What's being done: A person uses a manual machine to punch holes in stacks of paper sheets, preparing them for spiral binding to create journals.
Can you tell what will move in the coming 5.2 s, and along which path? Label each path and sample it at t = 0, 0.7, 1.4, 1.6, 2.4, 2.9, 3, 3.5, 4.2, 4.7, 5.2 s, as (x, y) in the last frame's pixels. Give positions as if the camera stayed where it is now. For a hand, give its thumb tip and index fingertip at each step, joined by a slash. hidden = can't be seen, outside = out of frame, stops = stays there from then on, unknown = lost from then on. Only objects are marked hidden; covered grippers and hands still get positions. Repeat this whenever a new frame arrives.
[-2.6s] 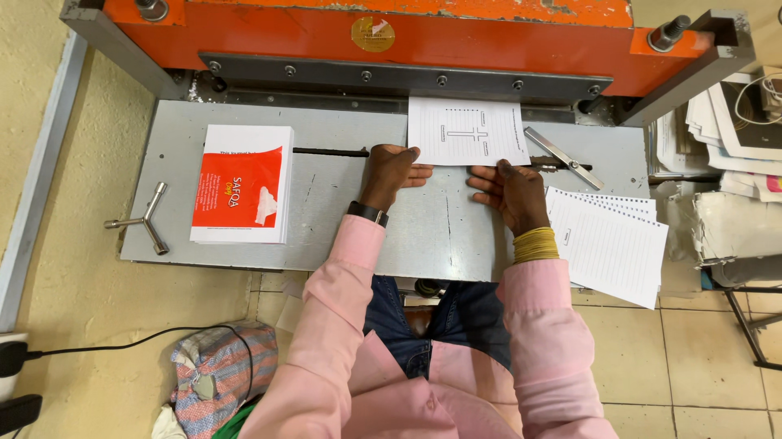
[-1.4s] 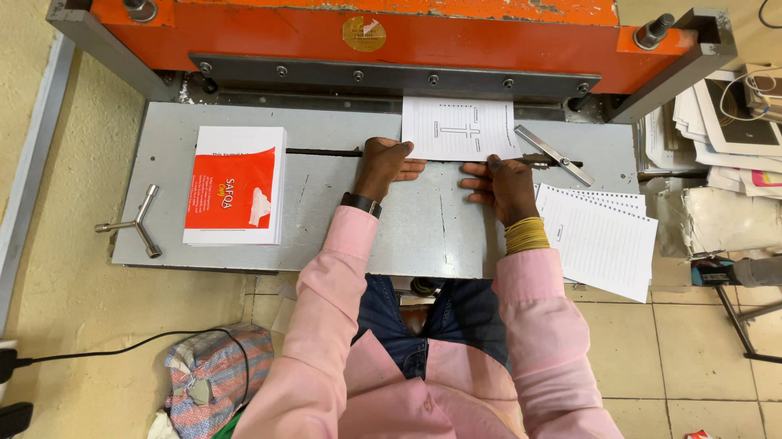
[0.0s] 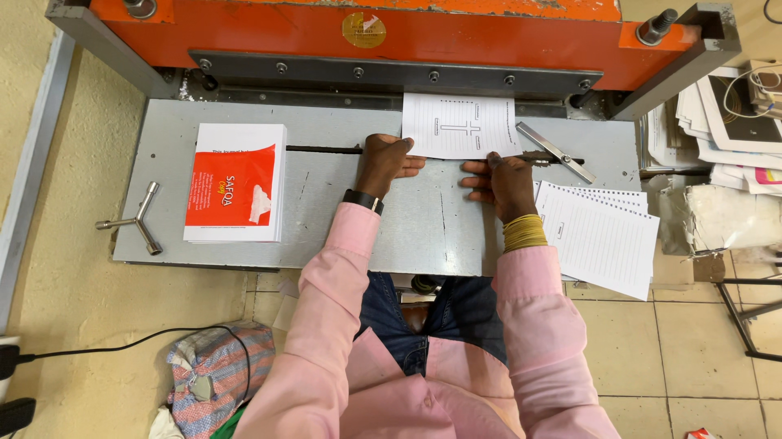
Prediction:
paper sheets with cross diagram: (461, 126) (460, 126) (458, 126) (460, 126) (459, 127) (459, 127) (459, 127) (456, 131) (456, 131) (462, 132) (445, 121)
left hand: (412, 139)/(409, 145) (412, 139)/(407, 143) (413, 139)/(409, 145) (412, 139)/(409, 144) (412, 139)/(409, 145) (412, 142)/(409, 147) (410, 145)/(409, 148) (404, 152)/(410, 158) (401, 159)/(409, 162) (395, 165)/(404, 163) (396, 164)/(405, 162)
right hand: (492, 154)/(474, 162) (492, 153)/(475, 161) (491, 154)/(476, 161) (491, 154)/(477, 161) (491, 155)/(478, 162) (490, 155)/(477, 162) (490, 155)/(477, 163) (488, 164)/(479, 173) (488, 172)/(477, 181) (487, 179)/(475, 185) (479, 180)/(469, 203)

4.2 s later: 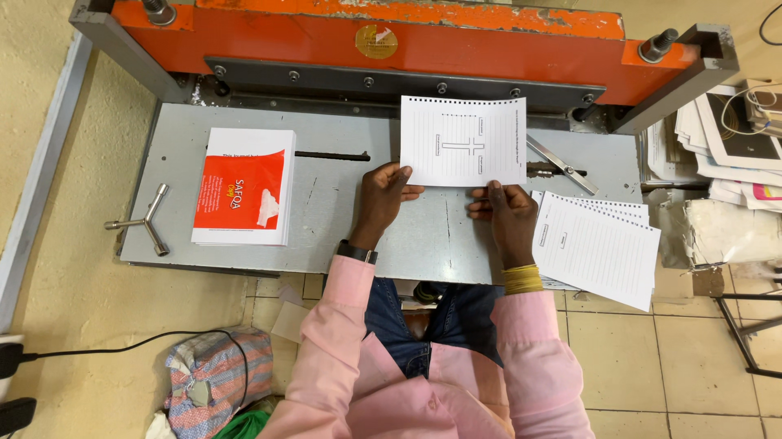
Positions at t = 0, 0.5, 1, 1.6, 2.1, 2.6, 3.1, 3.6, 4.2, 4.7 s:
paper sheets with cross diagram: (463, 141) (469, 142) (452, 131) (535, 183) (594, 254) (592, 246) (588, 243) (589, 244) (547, 251) hidden
stack of punched journal pages: (596, 248) (596, 248) (596, 248) (596, 248) (596, 248) (596, 248) (596, 248) (596, 248) (552, 242) (525, 267)
left hand: (408, 167)/(416, 170) (403, 173)/(411, 171) (403, 172)/(412, 170) (403, 191)/(423, 197) (416, 196)/(425, 201) (416, 198)/(425, 202) (417, 200)/(426, 203) (422, 200)/(428, 205) (497, 244)/(474, 216) (489, 259)/(474, 224)
right hand: (494, 181)/(482, 190) (493, 188)/(481, 194) (485, 189)/(475, 211) (530, 230)/(515, 252) (601, 283)/(589, 289) (600, 274)/(565, 290) (639, 268)/(656, 274) (627, 273)/(656, 266) (578, 290)/(603, 274) (569, 306)/(567, 310)

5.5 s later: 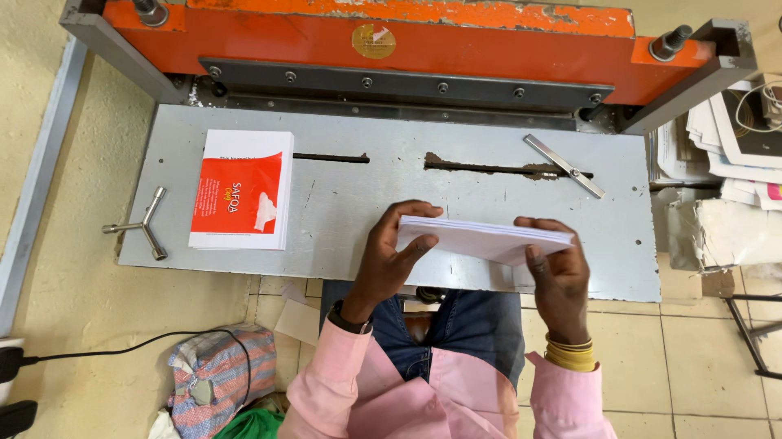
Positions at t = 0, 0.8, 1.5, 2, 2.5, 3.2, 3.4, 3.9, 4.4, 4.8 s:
stack of punched journal pages: (485, 238) (437, 250) (455, 272) (481, 272) (496, 283) (500, 237) (475, 239) (459, 229) (443, 231) (447, 235)
left hand: (436, 236)/(431, 208) (400, 224)/(403, 222) (404, 229)/(406, 212) (432, 265)/(454, 244) (441, 283)/(457, 270) (445, 251)/(454, 217) (445, 249)/(415, 190) (421, 219)/(416, 234) (400, 218)/(406, 235) (409, 214)/(402, 208)
right hand: (529, 244)/(535, 225) (485, 273)/(473, 246) (511, 273)/(510, 259) (511, 250)/(500, 241) (525, 254)/(511, 239) (538, 244)/(543, 225) (524, 248)/(536, 216) (507, 237)/(504, 217) (495, 257)/(484, 244) (506, 249)/(493, 237)

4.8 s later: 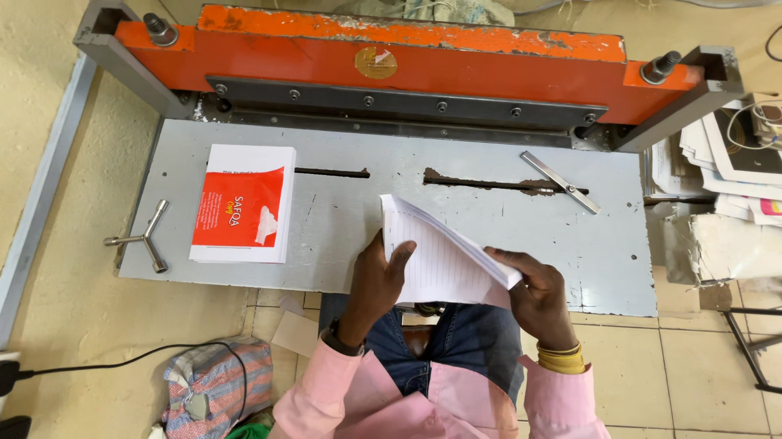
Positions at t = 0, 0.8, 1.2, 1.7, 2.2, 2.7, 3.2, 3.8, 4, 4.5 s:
stack of punched journal pages: (447, 252) (477, 257) (472, 256) (431, 241) (447, 244) (415, 283) (457, 258) (423, 225) (383, 218) (334, 199)
left hand: (410, 229)/(403, 222) (442, 256)/(427, 248) (438, 263)/(434, 255) (401, 247)/(387, 240) (371, 257)/(370, 231) (385, 275)/(396, 254) (418, 264)/(417, 250) (372, 249)/(349, 228) (331, 260)/(325, 252) (289, 244)/(269, 233)
right hand: (504, 263)/(491, 252) (519, 265)/(523, 256) (507, 271)/(506, 266) (489, 269)/(480, 240) (485, 289)/(493, 272) (482, 309)/(482, 275) (473, 275)/(474, 257) (444, 256)/(439, 255) (402, 240)/(399, 242) (354, 219)/(354, 220)

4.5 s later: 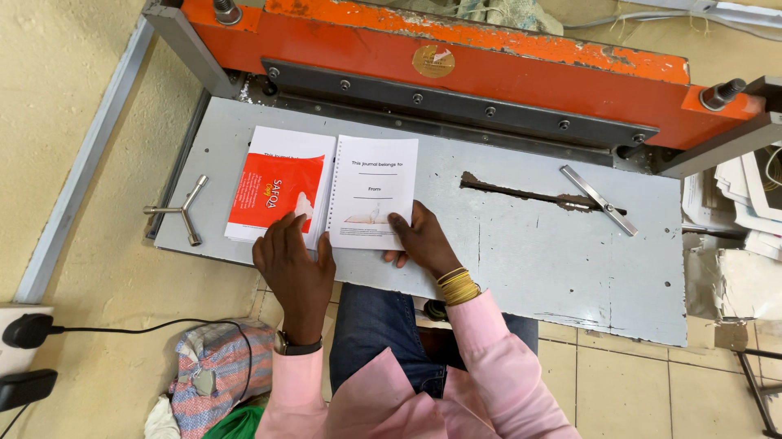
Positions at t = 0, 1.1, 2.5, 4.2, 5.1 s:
red SAFQA paper wrapper: (276, 193) (251, 282) hidden hidden hidden
unpunched sheets with title page: (291, 144) (291, 144) (281, 183) (482, 339) (530, 270)
left hand: (323, 232)/(305, 219) (280, 312)/(280, 326) (289, 231)/(289, 242) (433, 312)/(429, 325) (484, 255)/(483, 251)
right hand: (391, 214)/(389, 216) (385, 220)/(398, 196) (388, 222)/(400, 200) (539, 364)/(520, 348) (568, 281)/(572, 288)

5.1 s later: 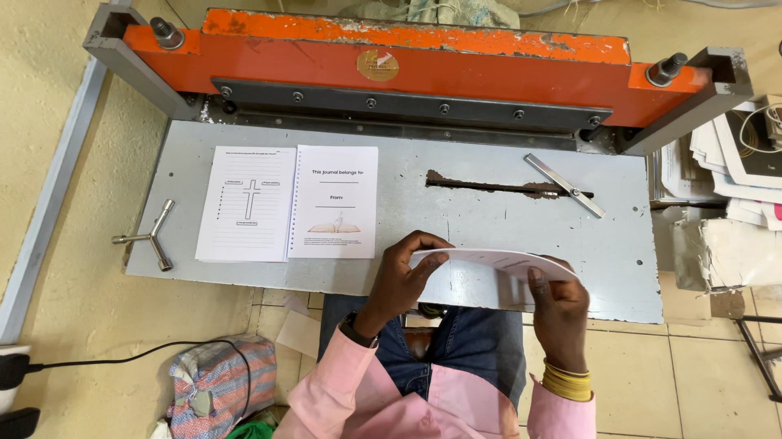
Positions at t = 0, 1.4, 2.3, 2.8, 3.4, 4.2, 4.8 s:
unpunched sheets with title page: (494, 265) (520, 253) (510, 291) (505, 276) (505, 263) (496, 232) (481, 162)
left hand: (444, 254)/(446, 251) (472, 245)/(474, 241) (454, 272)/(459, 273) (447, 256)/(429, 267) (450, 249)/(455, 243) (426, 246)/(434, 258) (430, 175)/(429, 178)
right hand: (535, 271)/(541, 278) (531, 271)/(529, 291) (562, 298)/(541, 282) (551, 282)/(550, 274) (545, 277)/(550, 277) (532, 253)/(529, 254) (529, 190)/(520, 193)

